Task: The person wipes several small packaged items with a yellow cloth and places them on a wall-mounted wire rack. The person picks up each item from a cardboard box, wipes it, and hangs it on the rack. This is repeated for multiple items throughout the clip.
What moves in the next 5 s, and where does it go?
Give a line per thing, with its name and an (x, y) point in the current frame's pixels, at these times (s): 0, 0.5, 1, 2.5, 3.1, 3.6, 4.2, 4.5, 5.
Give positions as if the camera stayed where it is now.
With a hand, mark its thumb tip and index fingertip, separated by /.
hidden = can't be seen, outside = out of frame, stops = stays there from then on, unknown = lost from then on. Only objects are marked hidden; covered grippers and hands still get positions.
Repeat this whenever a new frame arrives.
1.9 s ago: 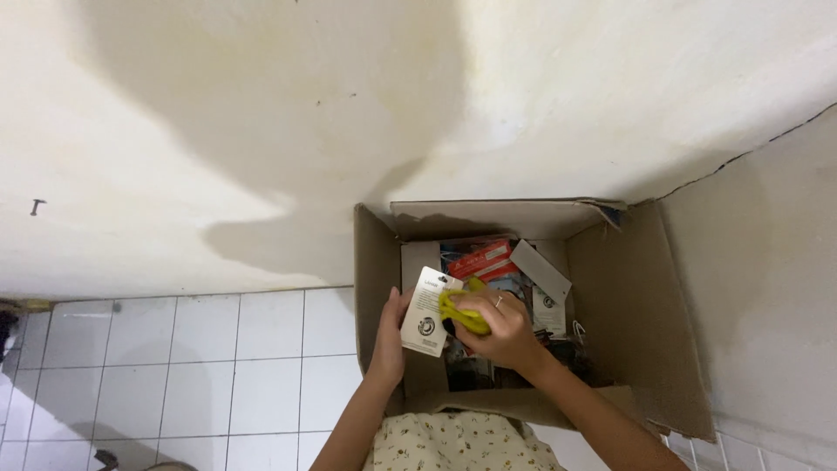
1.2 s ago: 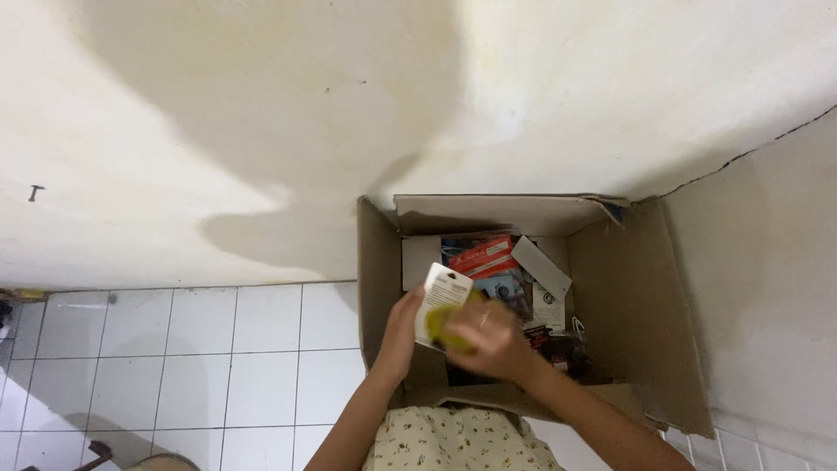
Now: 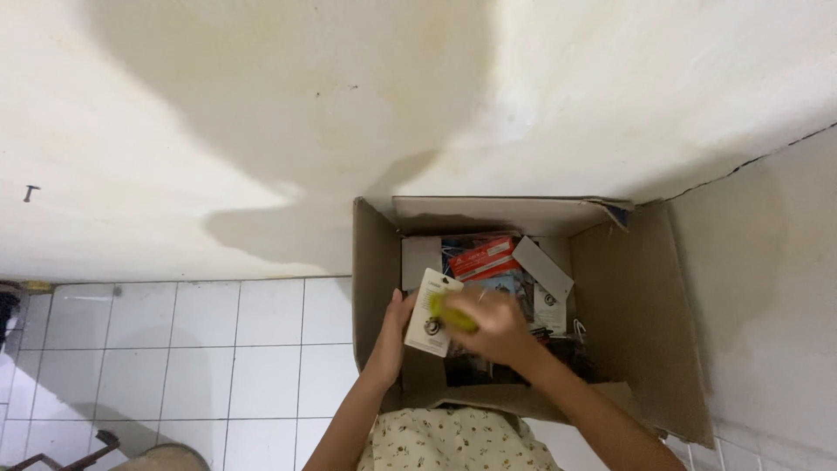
yellow and dark grey cloth: (451, 311) (444, 325) (439, 325) (454, 297) (466, 288) (432, 313) (468, 303) (461, 297) (490, 269)
white carded bearing package: (432, 313) (437, 305) (435, 313) (421, 301) (402, 295) (407, 297) (417, 297) (439, 302) (412, 291)
left hand: (397, 295)/(432, 287) (392, 294)/(432, 281) (388, 291)/(432, 281) (437, 309)/(418, 275) (414, 307)/(385, 271) (417, 312)/(389, 273) (428, 307)/(400, 275) (433, 313)/(420, 279) (408, 286)/(396, 269)
right hand: (440, 324)/(439, 310) (431, 338)/(428, 324) (433, 330)/(428, 315) (454, 306)/(471, 283) (530, 259)/(527, 255) (465, 306)/(456, 261) (482, 293)/(481, 278) (448, 325)/(455, 281) (516, 269)/(521, 253)

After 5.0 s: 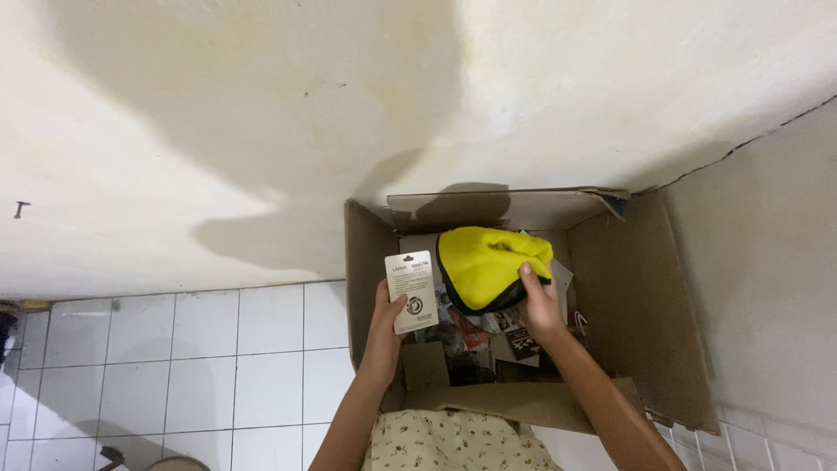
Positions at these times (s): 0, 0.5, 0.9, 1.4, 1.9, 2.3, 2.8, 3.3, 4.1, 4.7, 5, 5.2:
yellow and dark grey cloth: (488, 266) (446, 314) (447, 341) (435, 339) (455, 304) (441, 333) (422, 365) (424, 367) (441, 356) (456, 305) (464, 273) (477, 271)
white carded bearing package: (411, 292) (426, 288) (434, 303) (422, 323) (426, 331) (421, 329) (426, 310) (425, 311) (421, 319) (424, 326) (407, 312) (411, 315)
left hand: (406, 287)/(393, 270) (431, 300)/(409, 273) (415, 299)/(440, 295) (402, 299)/(431, 300) (409, 299)/(428, 325) (403, 295)/(419, 329) (398, 297)/(426, 310) (403, 298)/(429, 303) (402, 300)/(426, 306) (405, 300)/(425, 315) (376, 294)/(401, 314) (381, 296)/(409, 310)
right hand: (514, 265)/(518, 248) (438, 347)/(445, 306) (439, 339)/(439, 318) (431, 341)/(429, 321) (441, 330)/(447, 291) (434, 334)/(429, 316) (423, 348)/(410, 332) (419, 362)/(405, 347) (433, 339)/(428, 332) (447, 310)/(448, 286) (471, 302)/(475, 252) (480, 302)/(480, 289)

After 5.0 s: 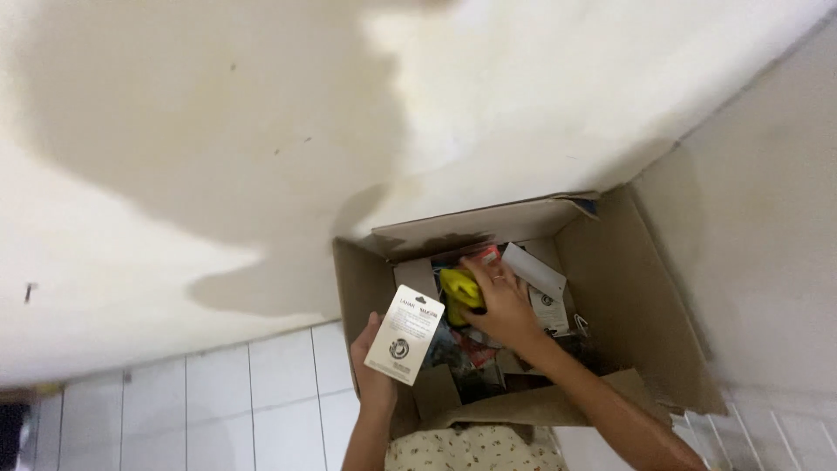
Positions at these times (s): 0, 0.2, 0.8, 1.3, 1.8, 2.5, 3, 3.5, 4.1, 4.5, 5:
yellow and dark grey cloth: (460, 292) (472, 287) (462, 291) (462, 291) (462, 291) (462, 291) (462, 291) (453, 293) (485, 264) (522, 274) (557, 310)
white carded bearing package: (404, 335) (408, 337) (522, 447) outside outside outside stops
left hand: (372, 322)/(399, 338) (377, 323)/(406, 333) (457, 443)/(473, 462) outside outside outside/(643, 470) (387, 383)/(399, 376) (395, 409)/(407, 407) (378, 392)/(390, 386) (377, 386)/(390, 379) (369, 384)/(383, 379)
right hand: (466, 317)/(462, 269) (472, 315)/(471, 303) (541, 449)/(529, 436) outside outside outside (501, 337)/(495, 322) (454, 326)/(452, 298) (487, 284)/(476, 262) (502, 264)/(508, 252) (537, 296)/(528, 295)

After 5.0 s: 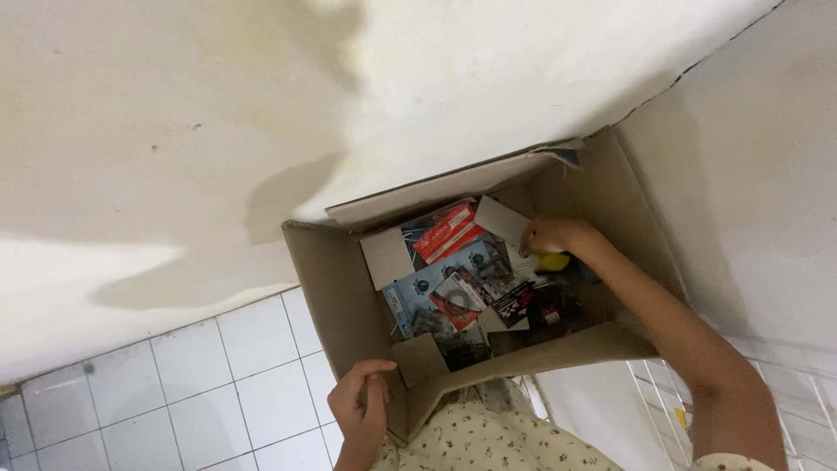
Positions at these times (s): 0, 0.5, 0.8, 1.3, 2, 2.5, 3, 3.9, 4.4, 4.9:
yellow and dark grey cloth: (552, 259) (555, 263) (553, 266) (528, 295) (488, 329) (457, 326) (423, 359) (447, 321) (452, 339) (454, 328)
white carded bearing package: (526, 263) (525, 253) (529, 264) (472, 216) (400, 296) (393, 298) (409, 300) (414, 305) (420, 310) (427, 313)
flat white box: (502, 220) (514, 217) (508, 219) (509, 226) (511, 241) stops
left hand: (377, 375)/(390, 367) (374, 375)/(388, 369) (374, 372)/(389, 365) (429, 363)/(398, 303) (389, 310)/(387, 262) (346, 301)/(376, 257) (357, 304)/(403, 278) (383, 309)/(425, 289) (387, 311)/(419, 281) (399, 313)/(433, 290)
right hand: (533, 248)/(522, 247) (533, 251)/(528, 225) (538, 261)/(540, 249) (512, 256)/(508, 242) (470, 346)/(478, 284) (452, 321)/(453, 296) (422, 360)/(408, 339) (438, 308)/(434, 287) (444, 331)/(443, 311) (446, 325)/(446, 304)

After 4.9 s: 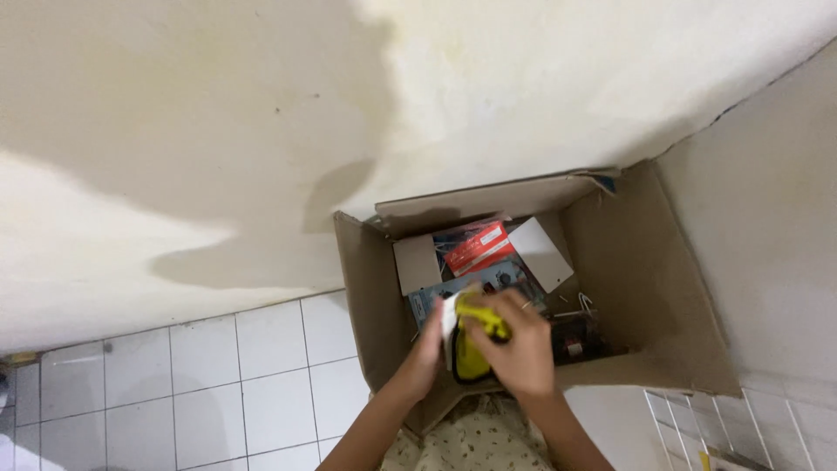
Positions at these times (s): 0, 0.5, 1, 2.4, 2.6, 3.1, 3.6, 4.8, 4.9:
yellow and dark grey cloth: (476, 332) (458, 324) (450, 365) (449, 343) (448, 354) (442, 353) (477, 331) (502, 322) (478, 303)
white carded bearing package: (452, 314) (448, 301) (442, 302) (404, 320) (410, 325) (413, 311) (409, 312) (410, 322) (428, 328)
left hand: (429, 305)/(460, 294) (423, 304)/(460, 295) (415, 302)/(453, 269) (381, 299)/(405, 256) (399, 302)/(422, 262) (381, 288)/(428, 254) (363, 279)/(417, 251) (359, 282)/(434, 277) (380, 285)/(444, 285)
right hand: (471, 325)/(473, 303) (452, 317)/(455, 297) (446, 352)/(445, 336) (445, 344)/(441, 317) (449, 348)/(442, 323) (438, 387)/(416, 353) (478, 358)/(463, 317) (499, 348)/(490, 287) (481, 328)/(467, 288)

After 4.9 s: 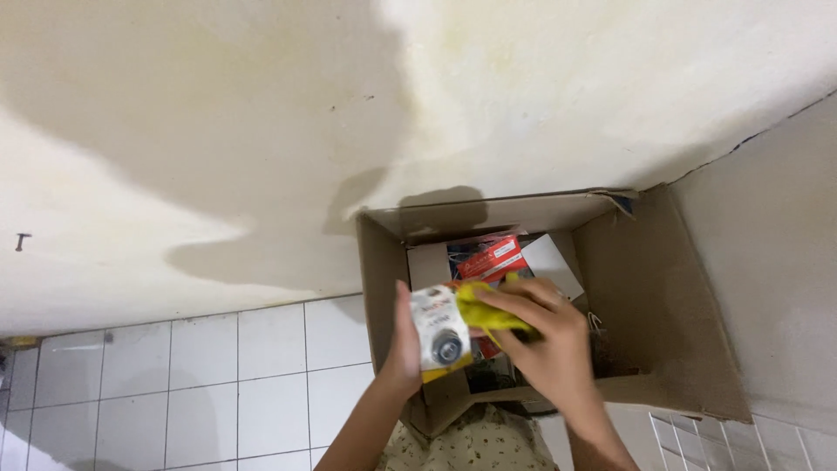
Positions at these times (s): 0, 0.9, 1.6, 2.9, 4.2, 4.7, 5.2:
yellow and dark grey cloth: (493, 307) (461, 314) (456, 329) (485, 357) (459, 328) (489, 311) (473, 341)
white carded bearing package: (439, 331) (448, 342) (449, 330) (433, 319) (463, 304) (462, 328) (470, 326)
left hand: (395, 286)/(457, 290) (428, 296)/(443, 291) (431, 293)/(490, 281) (396, 282)/(442, 255) (436, 292)/(473, 290) (446, 306)/(471, 301) (457, 306)/(512, 278)
right hand: (494, 332)/(483, 292) (463, 321)/(460, 297) (458, 339)/(445, 315) (480, 365)/(481, 327) (459, 325)/(464, 308) (477, 319)/(488, 305) (465, 341)/(475, 328)

